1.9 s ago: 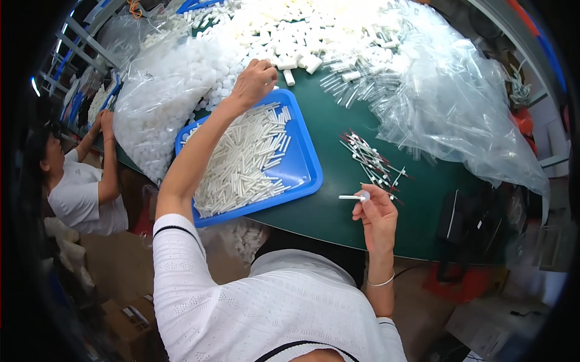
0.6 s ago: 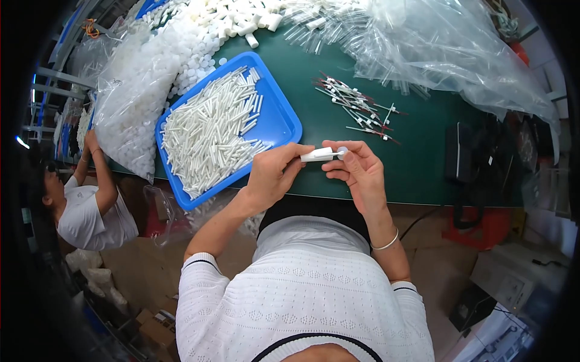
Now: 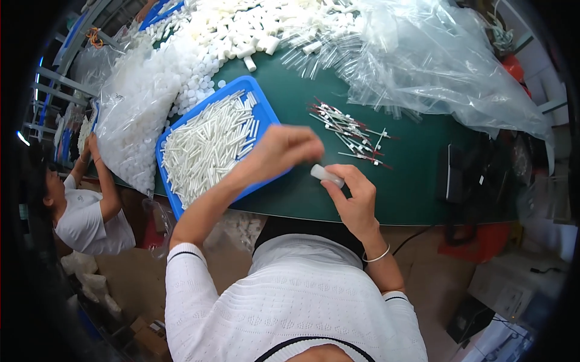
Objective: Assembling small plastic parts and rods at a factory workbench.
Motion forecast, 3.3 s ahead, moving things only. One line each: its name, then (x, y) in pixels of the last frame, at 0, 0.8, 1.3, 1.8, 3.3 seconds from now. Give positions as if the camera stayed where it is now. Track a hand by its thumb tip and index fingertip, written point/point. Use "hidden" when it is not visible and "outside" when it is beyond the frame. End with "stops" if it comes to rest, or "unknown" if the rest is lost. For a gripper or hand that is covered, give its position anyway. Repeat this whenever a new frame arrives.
sleeved rod with round cap: (339, 183) (337, 200) (335, 210) (318, 217) hidden
white foam cylinder: (326, 176) (337, 186) (322, 210) (310, 216) (248, 229)
clear plastic tube: hidden (318, 185) (314, 210) (309, 216) (248, 229)
left hand: (315, 141)/(315, 138) (318, 190)/(329, 176) (315, 213)/(320, 207) (310, 218)/(307, 213) (249, 236)/(248, 240)
right hand: (326, 183)/(331, 170) (342, 194)/(342, 180) (330, 218)/(332, 205) (319, 221)/(317, 214) (368, 180)/(368, 170)

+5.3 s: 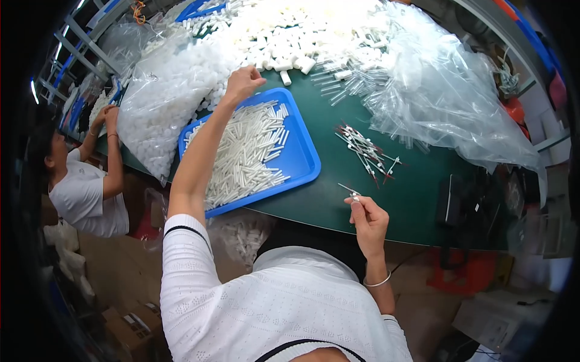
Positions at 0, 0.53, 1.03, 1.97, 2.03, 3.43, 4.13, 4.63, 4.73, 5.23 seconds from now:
thin rod with red wires: (352, 192) (339, 204) (336, 209) (328, 213) (331, 212) (332, 191) (372, 180) (354, 195) (354, 195) (351, 191)
round translucent cap: hidden (321, 184) (321, 193) (328, 212) (331, 209) (339, 191) (377, 181) (359, 193) (358, 193) (352, 193)
thin white sleeve: hidden hidden hidden hidden hidden (324, 189) (364, 179) (347, 195) hidden hidden
white foam cylinder: hidden hidden hidden hidden hidden hidden (341, 151) (341, 190) stops
left hand: (263, 89)/(259, 87) (311, 181)/(323, 174) (315, 194)/(323, 183) (286, 175)/(289, 166) (277, 165)/(278, 159) (328, 195)/(334, 180) (338, 152)/(333, 146) (329, 195)/(334, 186) (326, 195)/(334, 185) (331, 192)/(333, 181)
right hand: (356, 200)/(348, 199) (339, 208)/(339, 210) (338, 212)/(338, 214) (329, 218)/(322, 207) (332, 214)/(324, 202) (337, 193)/(333, 187) (378, 182)/(374, 171) (366, 192)/(355, 184) (365, 193)/(355, 185) (344, 196)/(350, 185)

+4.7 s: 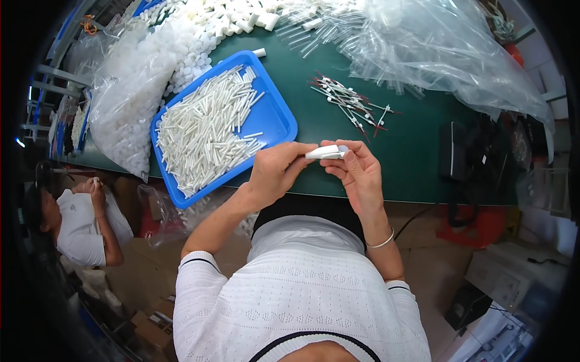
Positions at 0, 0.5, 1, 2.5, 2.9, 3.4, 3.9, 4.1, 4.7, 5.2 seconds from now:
round translucent cap: (343, 151) (334, 153) (365, 159) (326, 191) (324, 194) (323, 197) (318, 184) (319, 186) hidden hidden
white foam cylinder: (322, 152) (318, 150) (349, 150) (312, 191) (317, 195) (316, 197) (315, 201) (315, 202) hidden hidden
clear plastic tube: hidden hidden hidden (309, 191) (316, 195) (315, 197) (315, 201) (315, 202) hidden hidden
thin rod with red wires: (342, 151) (342, 151) (342, 151) (342, 151) (342, 151) (342, 151) (342, 151) (342, 151) (340, 149) (317, 165)
left hand: (306, 159)/(313, 147) (310, 156)/(311, 142) (313, 56)/(304, 48) (317, 192)/(315, 190) (319, 201)/(318, 189) (318, 204)/(314, 191) (306, 179)/(323, 213) (307, 179)/(323, 210) (264, 216)/(262, 201) (312, 174)/(312, 174)
right hand: (350, 150)/(337, 143) (327, 158)/(331, 144) (348, 157)/(354, 143) (326, 195)/(324, 185) (326, 197)/(323, 188) (323, 200)/(319, 187) (313, 218)/(323, 185) (315, 213)/(323, 186) (342, 154)/(344, 146) (329, 169)/(336, 147)

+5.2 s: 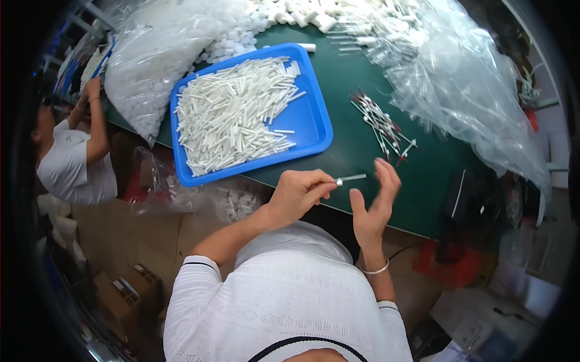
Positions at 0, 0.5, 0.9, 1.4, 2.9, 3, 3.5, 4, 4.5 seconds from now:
thin rod with red wires: (341, 181) (362, 186) (355, 192) (346, 193) (345, 197) (343, 194) (366, 169) (349, 176) (342, 170)
round translucent cap: hidden hidden hidden (330, 170) (343, 193) (342, 190) (374, 169) (356, 176) (345, 172)
left hand: (333, 188)/(332, 188) (263, 47)/(262, 47) (270, 41)/(262, 38) (320, 163)/(333, 159) (286, 134)/(290, 129) (288, 131)/(291, 126) (328, 174)/(334, 168) (325, 171)/(329, 167) (334, 168)/(342, 153)
right hand: (352, 188)/(366, 170) (358, 189)/(354, 193) (357, 193)/(349, 194) (345, 194)/(344, 198) (341, 204)/(337, 188) (342, 197)/(341, 181) (368, 176)/(377, 159) (350, 181)/(360, 164) (342, 180)/(349, 170)

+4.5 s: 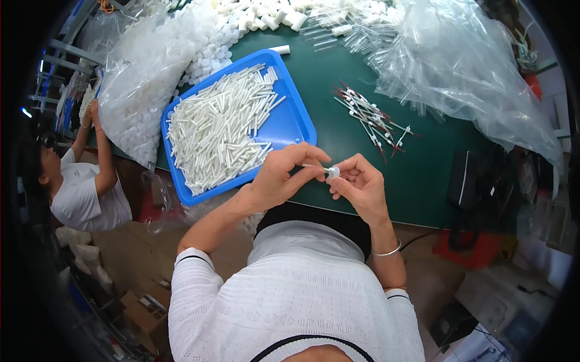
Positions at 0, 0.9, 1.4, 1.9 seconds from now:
thin rod with red wires: (328, 171) (354, 168) hidden hidden
round translucent cap: (333, 172) (362, 169) (353, 174) (357, 172)
thin white sleeve: (321, 169) (341, 164) hidden hidden
white foam cylinder: (280, 50) (339, 169) (332, 173) (344, 163)
left hand: (320, 170)/(326, 153) (338, 178)/(338, 156) (312, 173)/(321, 162) (337, 157)/(339, 153)
right hand: (331, 181)/(338, 169) (367, 172)/(361, 158) (357, 178)/(351, 164) (341, 173)/(350, 160)

